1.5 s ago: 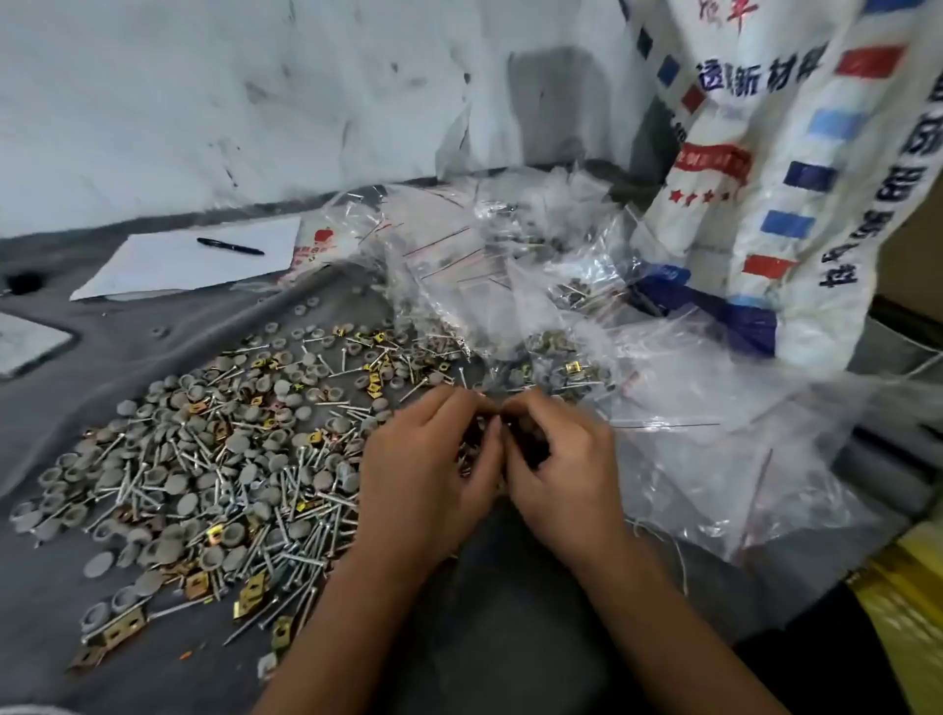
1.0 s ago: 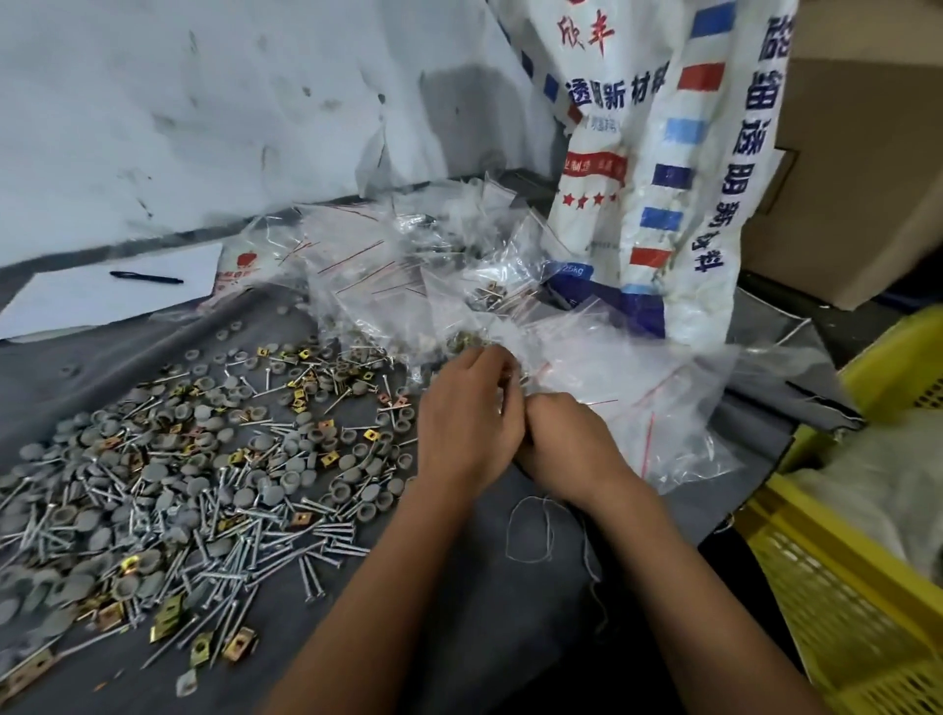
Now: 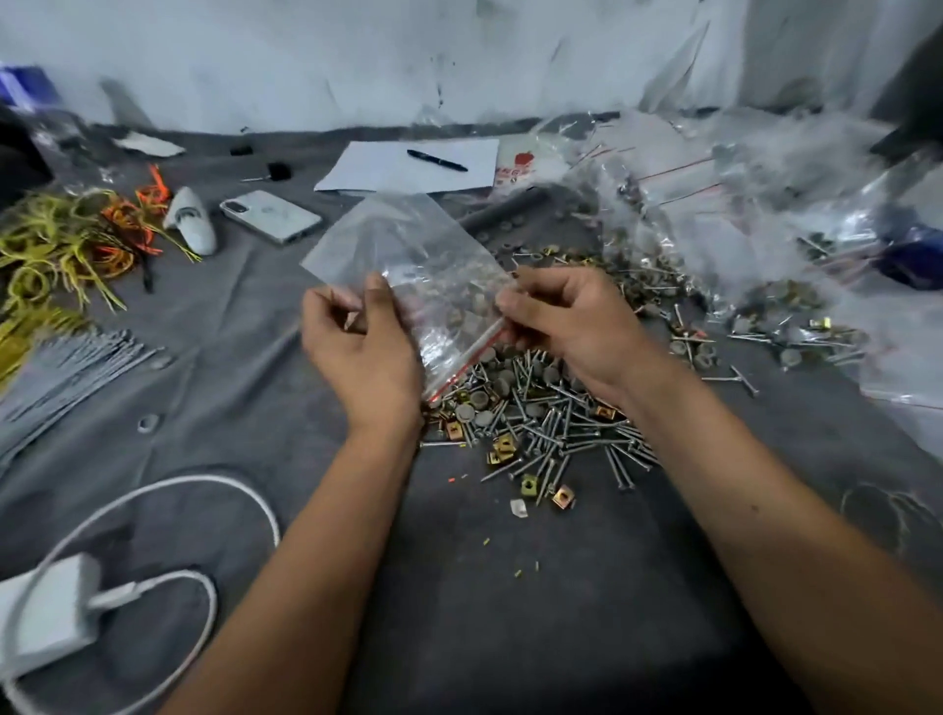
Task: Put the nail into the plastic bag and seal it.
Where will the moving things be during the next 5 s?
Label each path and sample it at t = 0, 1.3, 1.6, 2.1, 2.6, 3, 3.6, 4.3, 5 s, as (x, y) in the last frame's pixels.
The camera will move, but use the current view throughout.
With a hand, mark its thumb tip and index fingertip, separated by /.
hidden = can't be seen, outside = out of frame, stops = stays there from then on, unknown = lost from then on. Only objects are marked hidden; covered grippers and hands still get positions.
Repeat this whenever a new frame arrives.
clear zip bag with red stripe: (413, 280) (480, 277) (420, 274) (433, 297) (430, 299) (429, 299) (446, 296) (426, 300) (435, 300)
silver nail: hidden hidden hidden (498, 410) (500, 335) (509, 323) hidden hidden hidden
silver nail: hidden hidden hidden hidden hidden hidden hidden (491, 403) (506, 322)
left hand: (366, 278)/(352, 305) (457, 310)/(446, 301) (392, 287)/(386, 300) (456, 334)/(449, 350) (463, 334)/(461, 337) (475, 345)/(477, 353) (486, 323)/(488, 336) (447, 319)/(453, 328) (489, 332)/(490, 342)
right hand: (501, 305)/(494, 306) (522, 316)/(537, 302) (494, 353)/(516, 344) (494, 417)/(493, 400) (512, 342)/(511, 331) (521, 320)/(518, 307) (507, 326)/(503, 311) (491, 410)/(486, 391) (516, 329)/(511, 311)

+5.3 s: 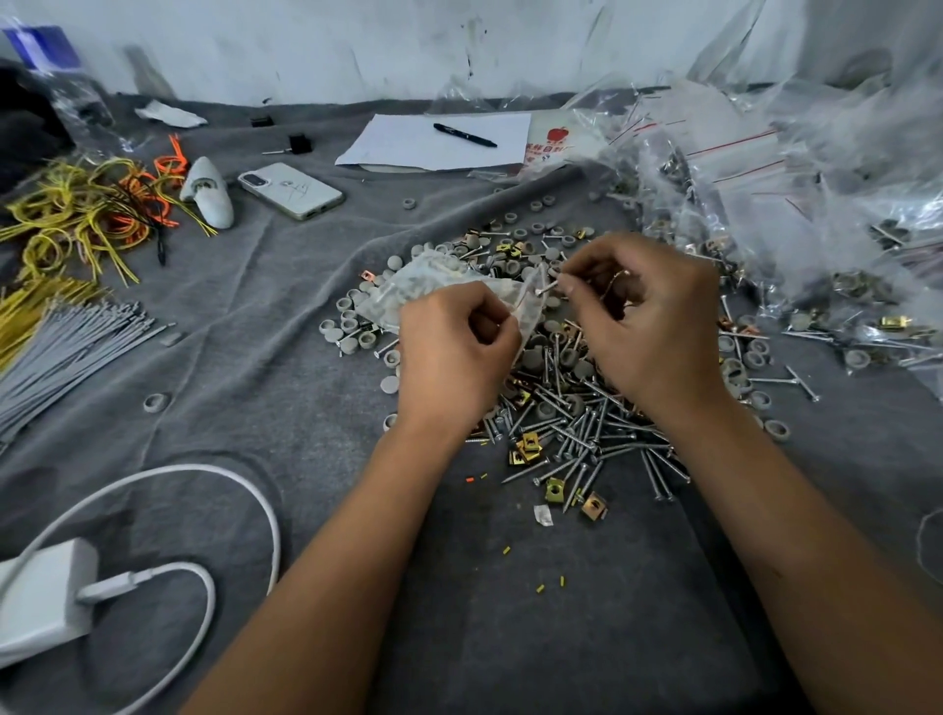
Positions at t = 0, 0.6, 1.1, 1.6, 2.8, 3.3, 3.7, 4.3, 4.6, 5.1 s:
clear zip bag with red stripe: (454, 280) (476, 275) (447, 273) (449, 273) (487, 275) (468, 280) (477, 280) (457, 275) (466, 271) (473, 274)
silver nail: hidden hidden hidden hidden hidden (496, 389) (524, 297) hidden hidden hidden
left hand: (504, 324)/(509, 333) (496, 300)/(499, 310) (434, 287)/(444, 288) (437, 287)/(447, 289) (481, 290)/(482, 299) (454, 285)/(462, 289) (469, 295)/(473, 304) (513, 312)/(518, 321) (493, 297)/(498, 307) (458, 291)/(467, 299)
right hand: (569, 274)/(573, 265) (537, 321)/(510, 305) (489, 375)/(500, 354) (495, 383)/(503, 369) (515, 321)/(513, 304) (495, 401)/(498, 372) (537, 301)/(540, 296) (533, 319)/(543, 302) (514, 333)/(509, 326) (492, 387)/(507, 363)

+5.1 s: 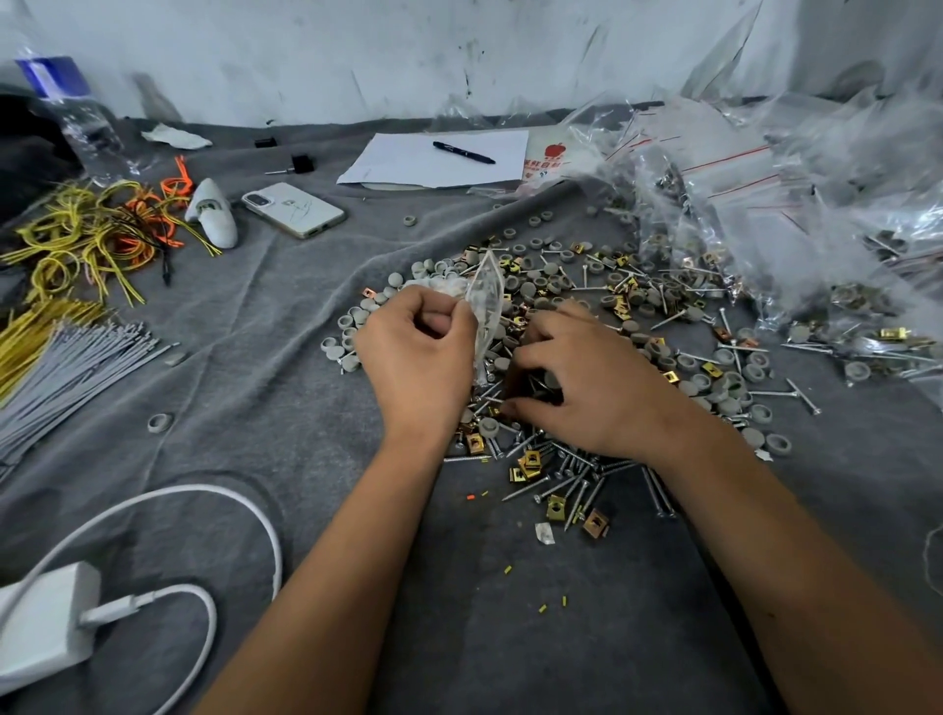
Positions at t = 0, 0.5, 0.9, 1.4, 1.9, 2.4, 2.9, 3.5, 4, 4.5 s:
clear zip bag with red stripe: (471, 292) (460, 295) (451, 298) (454, 291) (464, 293) (464, 292) (450, 293) (472, 294) (470, 292) (458, 291)
silver nail: (498, 404) (524, 308) (538, 326) hidden hidden hidden hidden hidden hidden hidden
grey plastic cap: hidden hidden hidden hidden (553, 379) (548, 380) (531, 329) hidden hidden hidden
left hand: (457, 309)/(466, 316) (481, 316)/(487, 326) (508, 337)/(508, 349) (496, 320)/(503, 329) (489, 316)/(494, 326) (495, 317)/(497, 327) (514, 329)/(517, 339) (490, 312)/(495, 322) (499, 320)/(504, 330) (506, 325)/(510, 335)
right hand: (492, 404)/(507, 379) (542, 307)/(545, 305) (550, 315)/(543, 305) (524, 347)/(513, 337) (548, 382)/(552, 361) (549, 386)/(544, 373) (539, 341)/(543, 327) (532, 350)/(545, 336) (538, 330)/(552, 319) (542, 335)/(539, 323)

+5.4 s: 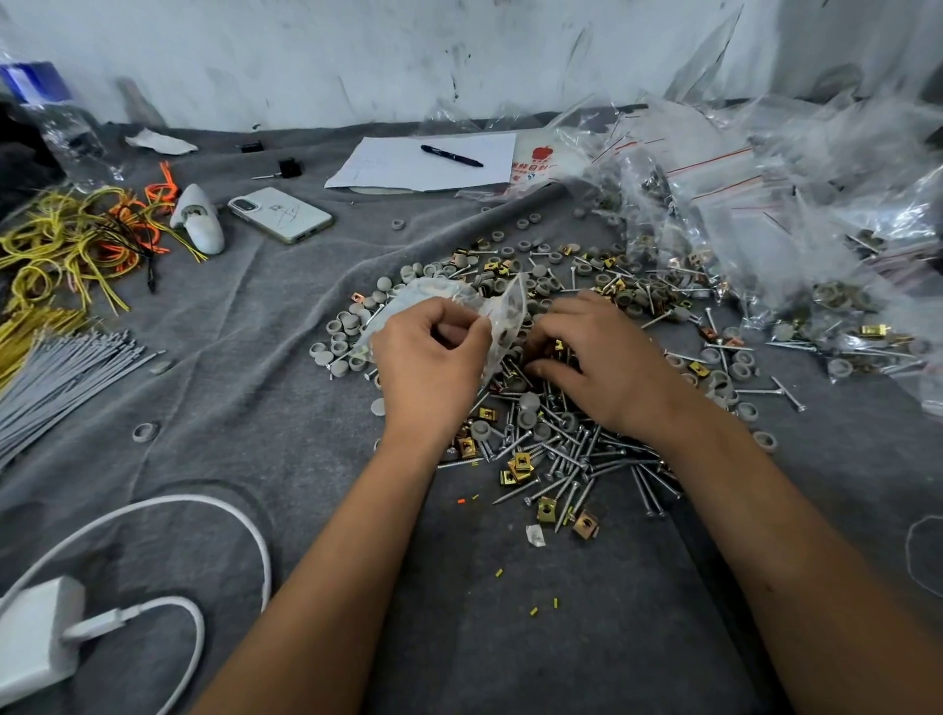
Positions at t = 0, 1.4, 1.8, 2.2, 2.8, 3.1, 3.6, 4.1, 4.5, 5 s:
clear zip bag with red stripe: (460, 298) (438, 294) (437, 291) (451, 305) (439, 298) (443, 295) (471, 298) (464, 303) (442, 298) (452, 297)
grey plastic cap: hidden hidden hidden hidden hidden hidden hidden (513, 359) (516, 328) hidden
left hand: (482, 319)/(485, 327) (498, 324)/(503, 334) (469, 306)/(470, 318) (461, 332)/(470, 315) (501, 342)/(509, 328) (491, 329)/(505, 308) (461, 319)/(475, 295) (451, 312)/(463, 295) (493, 335)/(515, 320) (492, 327)/(508, 308)
right hand: (525, 366)/(527, 353) (524, 356)/(511, 338) (529, 352)/(492, 340) (527, 353)/(528, 337) (517, 318)/(523, 314) (521, 331)/(524, 326) (515, 351)/(520, 331) (512, 368)/(519, 354) (525, 325)/(519, 317) (521, 360)/(519, 329)

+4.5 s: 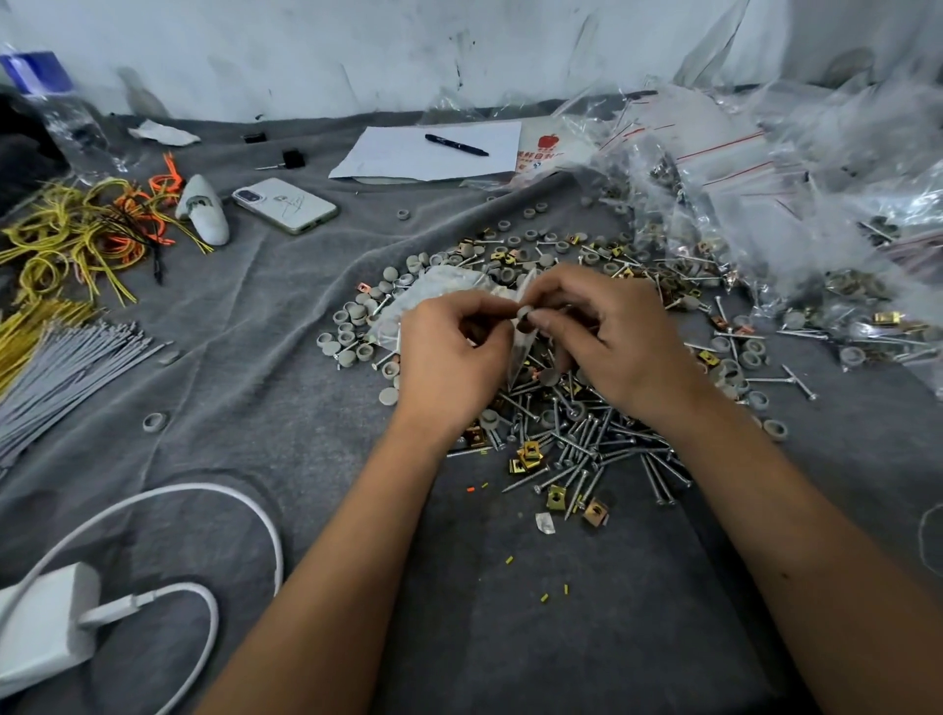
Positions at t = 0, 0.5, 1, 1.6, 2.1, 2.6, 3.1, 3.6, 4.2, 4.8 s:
clear zip bag with red stripe: (449, 288) (460, 285) (420, 300) (383, 261) (411, 330) (373, 355) (387, 357) (423, 343) stops
brass metal clip: hidden hidden (395, 461) (395, 461) (389, 466) (442, 361) hidden hidden hidden hidden
left hand: (501, 325)/(524, 309) (500, 316)/(517, 297) (380, 283)/(392, 260) (354, 246)/(375, 226) (394, 335)/(403, 340) (436, 362)/(432, 347) (431, 349)/(434, 346) (414, 328)/(414, 329) (415, 325)/(415, 329) (440, 328)/(438, 332)
right hand: (534, 314)/(527, 306) (529, 349)/(528, 318) (485, 365)/(497, 320) (414, 464)/(395, 439) (378, 479)/(388, 449) (447, 357)/(448, 357) (440, 389)/(457, 367) (432, 460)/(440, 438) (430, 401)/(436, 404) (452, 372)/(455, 357)

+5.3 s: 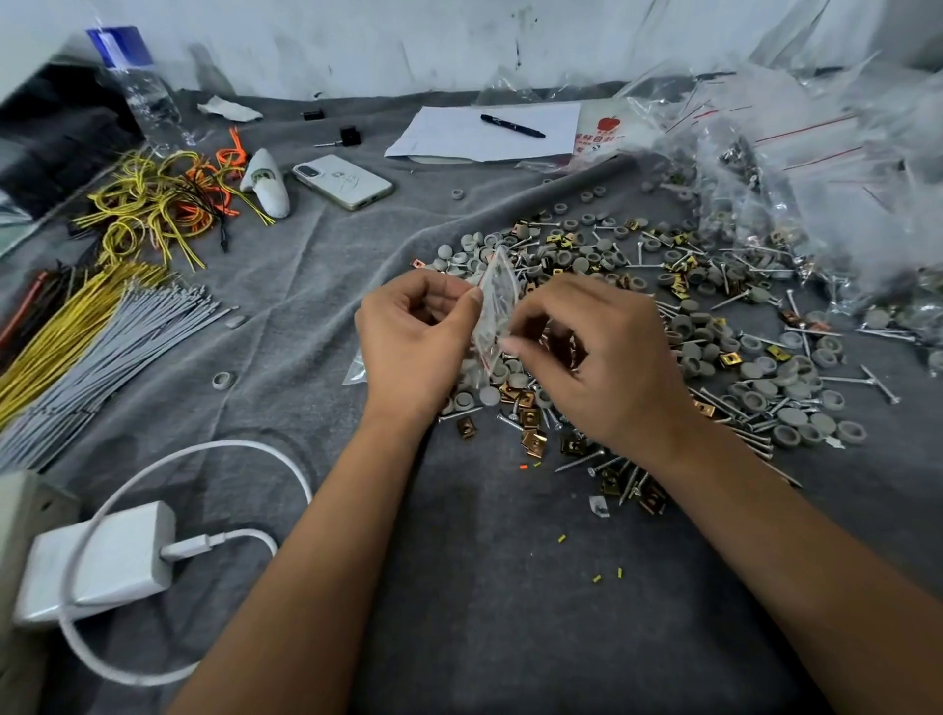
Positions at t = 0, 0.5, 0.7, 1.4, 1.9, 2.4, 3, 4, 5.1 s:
brass metal clip: (467, 427) (463, 425) (467, 397) hidden hidden hidden hidden hidden hidden
left hand: (471, 293)/(473, 296) (458, 288)/(459, 291) (458, 289)/(460, 292) (506, 307)/(503, 314) (492, 301)/(488, 305) (492, 301)/(489, 307) (488, 302)/(488, 305) (495, 303)/(491, 305) (474, 297)/(475, 298)
right hand: (506, 335)/(520, 325) (459, 426)/(461, 416) (470, 390)/(472, 391) (515, 344)/(521, 329) (544, 355)/(561, 354) (538, 403)/(538, 389) (549, 367)/(534, 352) (562, 356)/(550, 342) (526, 316)/(539, 300)

